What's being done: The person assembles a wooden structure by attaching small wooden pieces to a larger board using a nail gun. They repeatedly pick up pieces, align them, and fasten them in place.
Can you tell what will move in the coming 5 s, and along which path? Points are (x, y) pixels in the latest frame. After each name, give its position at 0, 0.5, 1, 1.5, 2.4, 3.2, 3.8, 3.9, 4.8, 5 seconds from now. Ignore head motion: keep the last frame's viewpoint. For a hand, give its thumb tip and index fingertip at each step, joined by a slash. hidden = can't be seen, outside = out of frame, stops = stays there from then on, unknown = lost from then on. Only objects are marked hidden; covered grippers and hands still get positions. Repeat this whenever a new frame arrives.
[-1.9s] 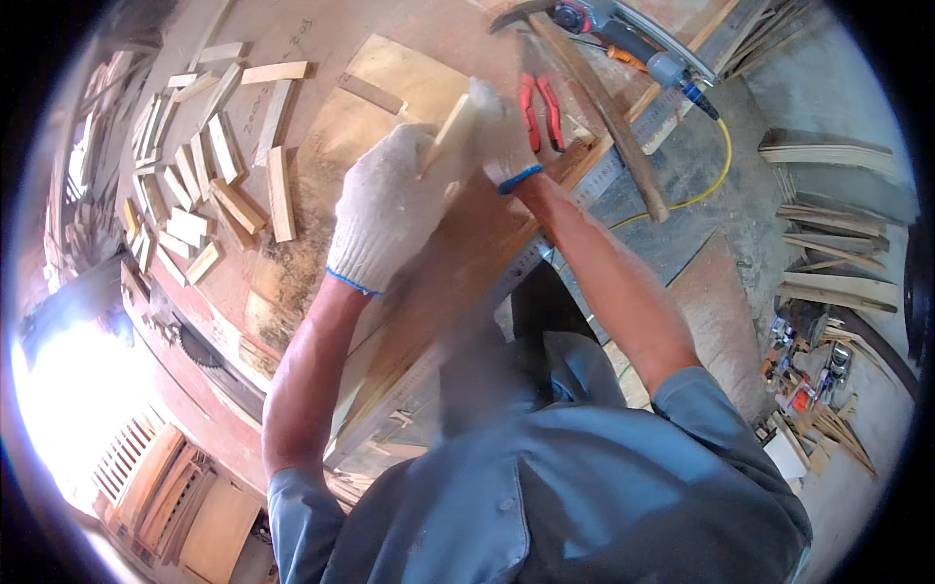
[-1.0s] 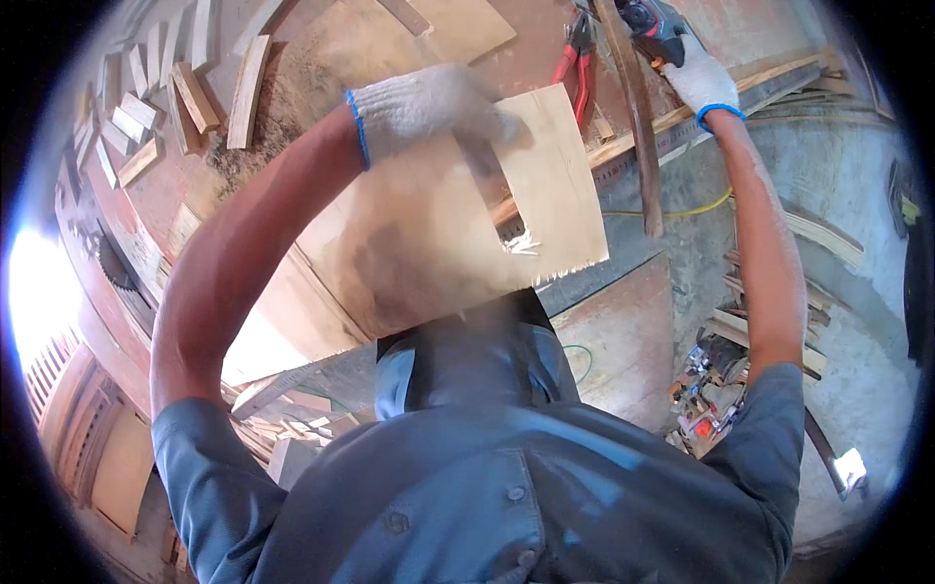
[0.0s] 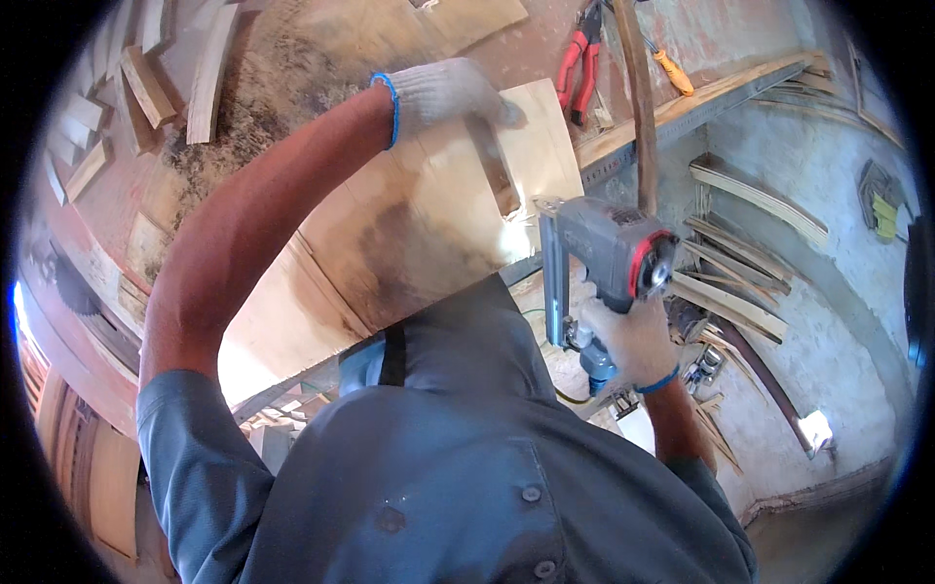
slotted plywood board: (394, 241) (397, 269) (398, 282) (405, 282) (403, 311) (392, 290) (337, 251) (342, 237) stops
grey and red nail gun: (606, 263) (635, 281) (605, 285) (617, 279) (610, 269) (626, 248) (605, 227) (605, 224) (605, 241) (604, 236)
short wooden block: (155, 20) (155, 20) (155, 20) (155, 20) (155, 20) (155, 20) (155, 20) (155, 20) outside (275, 71)
left hand: (512, 119)/(493, 125) (559, 178)/(526, 174) (554, 186)/(528, 176) (564, 173)/(534, 166) (532, 121)/(524, 138) (430, 229)/(403, 225) (308, 159)/(302, 166) (271, 125)/(269, 131) unknown
right hand: (586, 309)/(588, 286) (604, 332)/(609, 307) (576, 320)/(580, 300) (589, 312)/(592, 297) (581, 311)/(587, 303) (605, 290)/(605, 259) (590, 263)/(590, 247) (588, 258)/(589, 246) (575, 287)/(585, 279) (569, 283)/(581, 275)

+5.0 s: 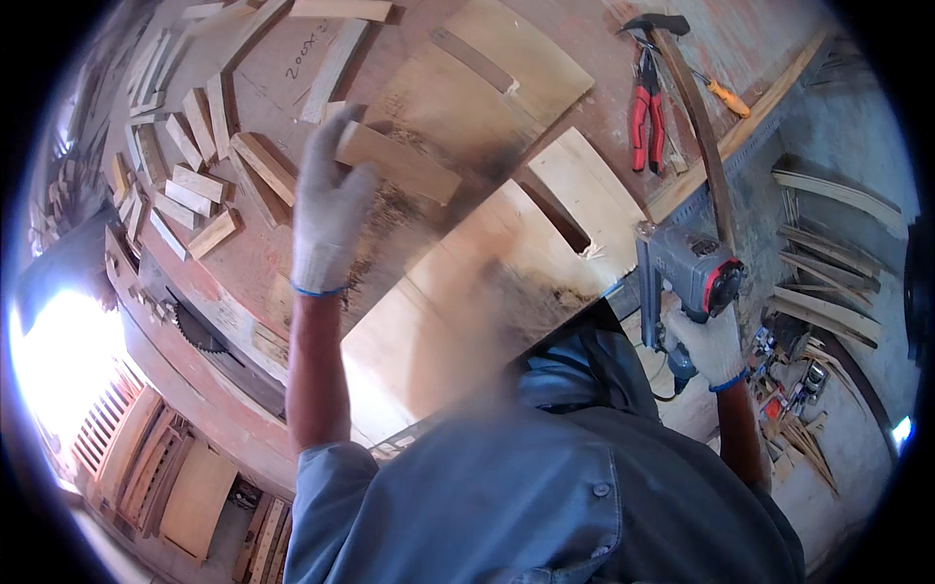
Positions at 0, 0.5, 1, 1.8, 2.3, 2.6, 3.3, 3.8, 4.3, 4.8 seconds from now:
slotted plywood board: (475, 289) (475, 289) (475, 289) (506, 318) (522, 317) (531, 326) (530, 328) (537, 328) stops
grey and red nail gun: (690, 274) (682, 294) (667, 298) (671, 305) (672, 308) (677, 317) stops
short wooden block: hidden hidden hidden (492, 222) (517, 192) (547, 217) (557, 222) (559, 225) (548, 220) (536, 209)
short wooden block: (397, 162) (425, 184) (464, 261) (484, 247) (499, 237) (554, 270) (564, 277) (567, 278) (565, 276) (554, 269)
left hand: (365, 169)/(349, 111) (392, 198)/(377, 139) (417, 236)/(425, 227) (452, 253)/(488, 238) (429, 240)/(440, 222) (525, 288)/(529, 256) (537, 291)/(542, 254) (567, 317)/(540, 256) (561, 313)/(533, 249) (545, 300)/(517, 240)
right hand: (664, 319)/(674, 310) (659, 330)/(660, 326) (637, 338)/(649, 315) (636, 341)/(647, 317) (635, 344)/(645, 322) (651, 343)/(651, 333) (649, 348)/(647, 342) (647, 351)/(645, 344) (639, 367)/(644, 338) (637, 367)/(644, 339)

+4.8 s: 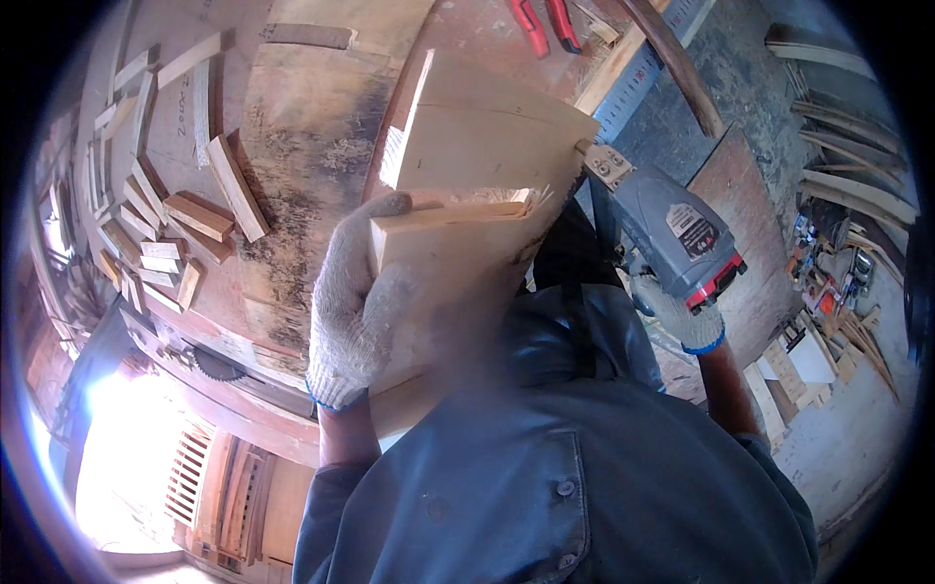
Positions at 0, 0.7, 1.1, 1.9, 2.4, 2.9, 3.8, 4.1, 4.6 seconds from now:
slotted plywood board: (453, 285) (441, 278) (459, 275) (458, 262) (465, 260) (460, 255) (472, 268) (475, 270) (476, 275)
grey and red nail gun: (672, 234) (687, 241) (645, 292) (600, 304) (574, 319) (581, 320) (604, 319) (609, 317) (608, 312)
short wooden block: (392, 156) (395, 124) (447, 113) (457, 115) (451, 119) (446, 123) (495, 125) (492, 125) (504, 127)
short wooden block: (446, 216) (439, 191) (478, 174) (474, 172) (480, 179) (478, 182) hidden hidden hidden
left hand: (414, 264)/(387, 199) (394, 217)/(396, 171) (436, 188)/(451, 162) (439, 184)/(455, 159) (431, 187)/(435, 160) (426, 176)/(434, 162) (474, 174)/(490, 174) (481, 170)/(491, 174) (485, 166)/(497, 172)
right hand: (637, 298)/(638, 260) (656, 307)/(662, 281) (621, 362)/(629, 323) (588, 367)/(593, 343) (561, 383)/(583, 305) (575, 385)/(589, 301) (607, 385)/(599, 296) (612, 383)/(603, 304) (601, 372)/(600, 290)

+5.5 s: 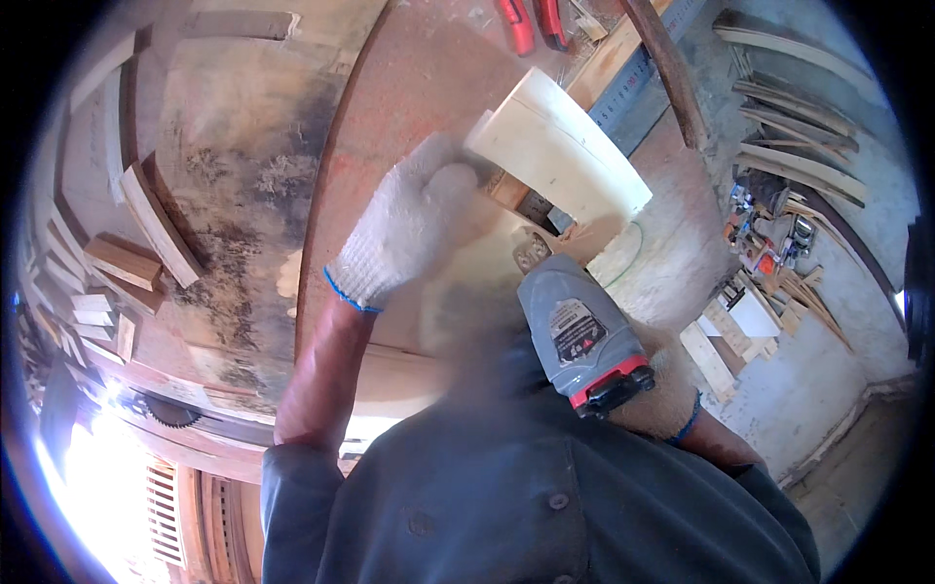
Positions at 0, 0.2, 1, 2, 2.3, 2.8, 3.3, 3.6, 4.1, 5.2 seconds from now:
slotted plywood board: (453, 299) (457, 297) (486, 305) (494, 300) (483, 297) (396, 284) (377, 297) (369, 297) (368, 309) (368, 309)
grey and red nail gun: (580, 333) (577, 331) (641, 307) (606, 297) (634, 263) (668, 238) (656, 201) (608, 123) (636, 163) (662, 232)
short wooden block: (479, 128) (477, 124) (553, 147) hidden hidden (363, 172) (301, 242) (331, 208) (371, 231) (371, 231)
short wooden block: hidden hidden hidden hidden hidden (337, 248) (309, 325) (311, 288) (344, 305) (344, 305)
left hand: (460, 174)/(473, 172) (460, 172)/(468, 165) (505, 237)/(488, 204) (434, 193)/(444, 176) (472, 240)/(462, 228) (343, 331)/(331, 332) (352, 424)/(333, 427) (337, 407)/(316, 401) (126, 278)/(122, 272) unknown
right hand: (571, 383)/(576, 325) (571, 378)/(575, 332) (621, 375)/(622, 354) (606, 367)/(602, 313) (617, 331)/(628, 285) (647, 309)/(656, 281) (633, 295)/(633, 279) (605, 243)/(602, 231) (629, 244)/(626, 220) (592, 249)/(595, 208)

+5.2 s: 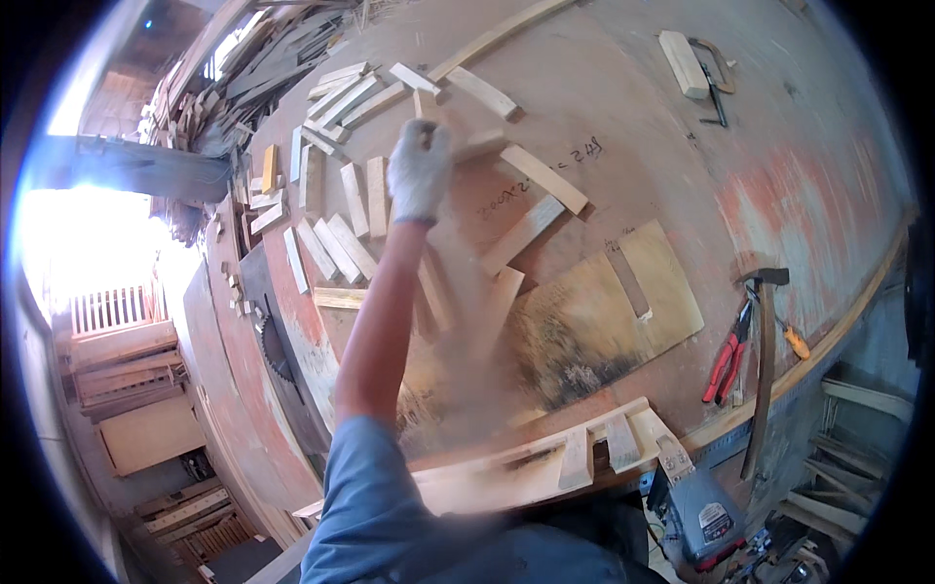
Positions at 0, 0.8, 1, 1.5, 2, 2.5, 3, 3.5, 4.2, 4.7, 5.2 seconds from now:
slotted plywood board: (497, 470) (497, 470) (497, 470) (505, 442) (499, 437) (495, 436) (490, 434) (492, 435) (481, 441) (490, 449) (489, 450)
grey and red nail gun: (701, 514) (664, 512) (651, 505) (672, 490) (632, 492) (620, 493) (615, 492) (620, 495) (616, 500) (692, 442) (691, 442)
short wooden block: (425, 111) (639, 400) (667, 413) (668, 418) (671, 420) (668, 421) (665, 421) (669, 420) (658, 413) stops
left hand: (440, 134)/(434, 128) (600, 394)/(605, 365) (634, 421)/(637, 390) (635, 435)/(645, 393) (653, 433)/(655, 387) (651, 432)/(650, 393) (645, 428)/(648, 391) (649, 426)/(654, 389) (625, 435)/(641, 390) (632, 433)/(645, 390) (634, 427)/(645, 386)
right hand: (662, 508)/(676, 488) (634, 542)/(658, 489) (628, 540)/(649, 486) (624, 525)/(630, 514) (596, 530)/(603, 513) (580, 533)/(594, 505) (575, 536)/(589, 502) (594, 537)/(589, 504) (591, 537)/(594, 521) (666, 476)/(659, 472) (664, 479)/(658, 478)

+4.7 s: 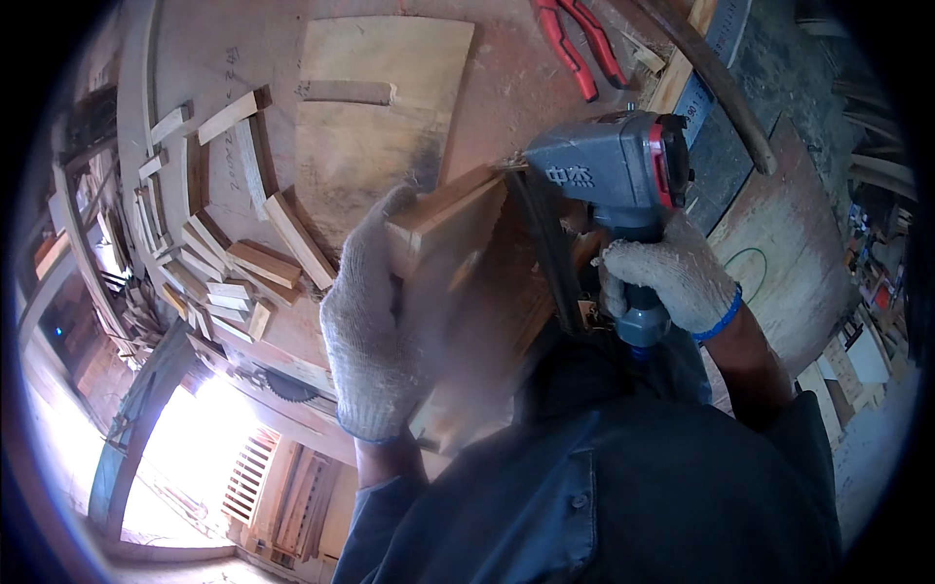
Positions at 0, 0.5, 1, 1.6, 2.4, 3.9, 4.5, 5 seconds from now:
slotted plywood board: (467, 321) (467, 324) (411, 330) (458, 316) (476, 323) (501, 333) (503, 328) (505, 324)
grey and red nail gun: (611, 175) (612, 175) (686, 185) (776, 311) (650, 389) (684, 343) (685, 311) (674, 313)
short wooden block: (443, 203) (437, 203) (400, 200) (481, 178) (517, 182) hidden hidden hidden
left hand: (438, 256)/(395, 194) (426, 250)/(388, 192) (341, 245)/(332, 192) (473, 212)/(486, 178) (507, 204)/(520, 191) (604, 218)/(591, 216) (587, 186)/(587, 185) (560, 140)/(568, 159)
right hand: (603, 253)/(596, 251) (607, 259)/(602, 260) (678, 270)/(655, 231) (727, 402)/(751, 338) (660, 447)/(667, 364) (680, 409)/(687, 369) (684, 369)/(677, 343) (678, 372)/(678, 327)

